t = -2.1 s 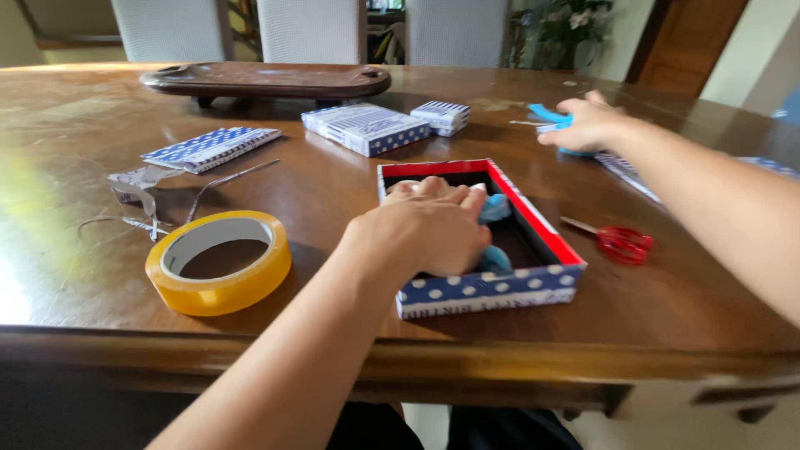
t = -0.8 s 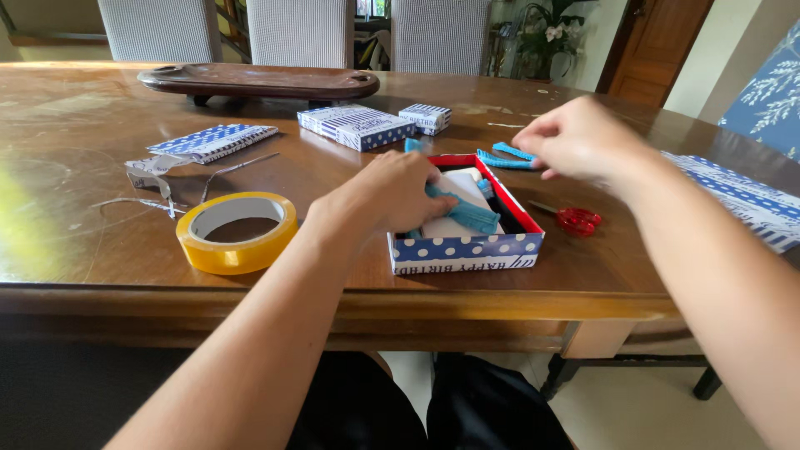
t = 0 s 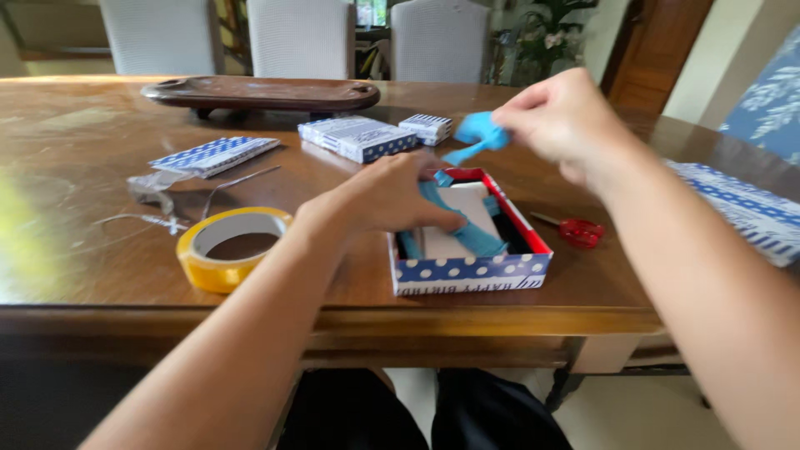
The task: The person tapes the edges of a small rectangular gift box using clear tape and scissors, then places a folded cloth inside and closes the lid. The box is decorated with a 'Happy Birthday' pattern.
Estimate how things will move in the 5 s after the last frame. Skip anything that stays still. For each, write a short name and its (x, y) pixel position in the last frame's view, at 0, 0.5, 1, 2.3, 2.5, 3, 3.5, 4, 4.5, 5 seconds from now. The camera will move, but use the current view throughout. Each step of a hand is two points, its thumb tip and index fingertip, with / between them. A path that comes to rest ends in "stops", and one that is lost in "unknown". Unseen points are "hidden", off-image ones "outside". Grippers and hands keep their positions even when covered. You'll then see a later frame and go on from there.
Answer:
gift box base with red lining: (468, 238) (468, 238) (468, 238) (468, 238) (468, 238) (468, 238) (468, 238) (468, 238) (468, 238) (468, 210)
Happy Birthday box lid: (356, 136) (367, 126) (373, 126) (478, 193) (475, 208) (477, 208) (478, 210) (474, 229) (475, 233) (452, 165)
blue cloth strip: (460, 225) (456, 201) (469, 217) (502, 251) hidden hidden hidden hidden hidden hidden
blue cloth strip: (479, 135) (435, 175) (449, 180) hidden hidden hidden hidden hidden hidden hidden
left hand: (455, 228)/(430, 161) (389, 139)/(385, 131) (369, 143)/(368, 136) (427, 216)/(461, 185) (408, 220)/(406, 216) (419, 159)/(424, 173) (435, 176)/(423, 188) (438, 170)/(412, 150) (441, 186)/(435, 185) (364, 148)/(372, 152)
right hand: (498, 124)/(499, 125) (446, 184)/(448, 180) (443, 188)/(441, 172) (558, 182)/(541, 192) (567, 197)/(538, 216) (482, 167)/(474, 166) (492, 174)/(495, 161) (471, 165)/(464, 154) (463, 166)/(458, 160) (535, 142)/(498, 113)

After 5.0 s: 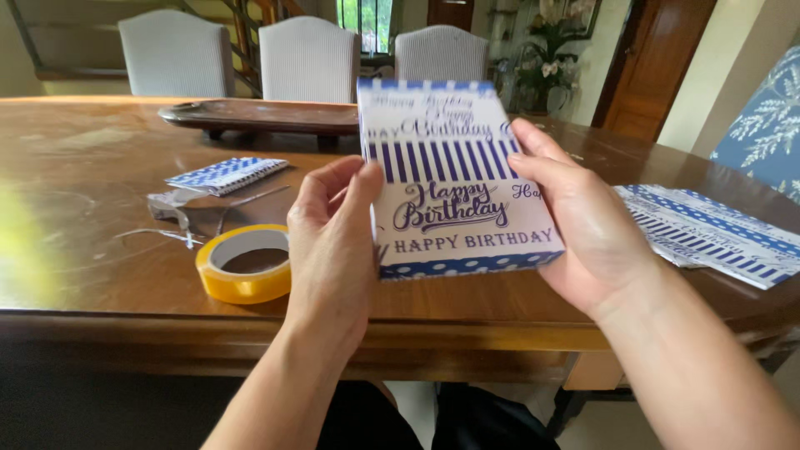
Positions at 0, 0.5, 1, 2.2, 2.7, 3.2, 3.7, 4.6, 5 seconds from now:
gift box base with red lining: (462, 219) (443, 250) (445, 240) (402, 228) (436, 190) (447, 165) (462, 133) (444, 143) (435, 248)
Happy Birthday box lid: (448, 177) (446, 242) (450, 230) (401, 204) hidden hidden hidden (443, 64) (435, 171)
left hand: (369, 163)/(375, 166) (395, 219)/(419, 219) (389, 199)/(420, 209) (334, 144)/(358, 168) (404, 169)/(400, 135) (412, 143)/(412, 118) (395, 145)/(396, 131) (370, 179)/(417, 191) (405, 190)/(408, 196)
right hand: (523, 157)/(489, 131) (509, 205)/(467, 205) (511, 191)/(468, 197) (506, 199)/(495, 205) (485, 206)/(458, 192) (497, 190)/(466, 180) (505, 161)/(480, 162) (582, 28)/(510, 86) (487, 139)/(460, 160)

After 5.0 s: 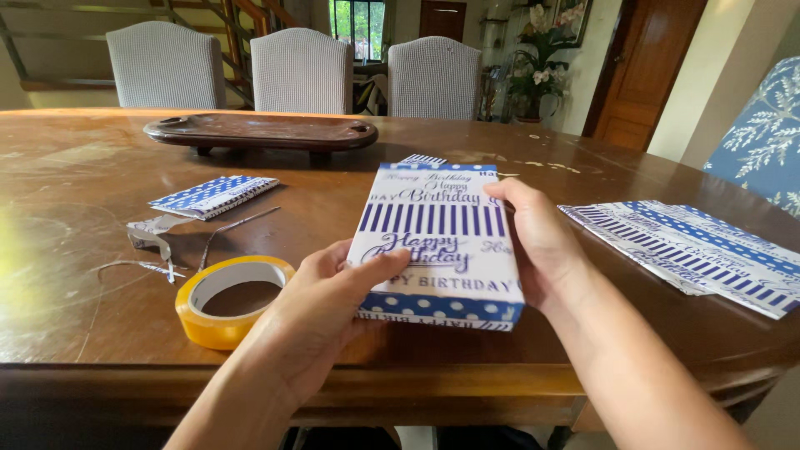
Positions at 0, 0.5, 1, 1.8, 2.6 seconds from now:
gift box base with red lining: (435, 321) (444, 346) (415, 328) stops
Happy Birthday box lid: (435, 238) (432, 262) (410, 259) stops
small wrapped gift box: (422, 160) (422, 160) (432, 164) (503, 260) (502, 275)
left hand: (401, 242)/(404, 243) (394, 258)/(384, 278) (387, 241)/(383, 261) (368, 247)/(360, 250) (87, 240)/(267, 153)
right hand: (489, 181)/(460, 201) (472, 210)/(450, 197) (430, 169)/(450, 144) (526, 293)/(504, 246) outside/(647, 175)

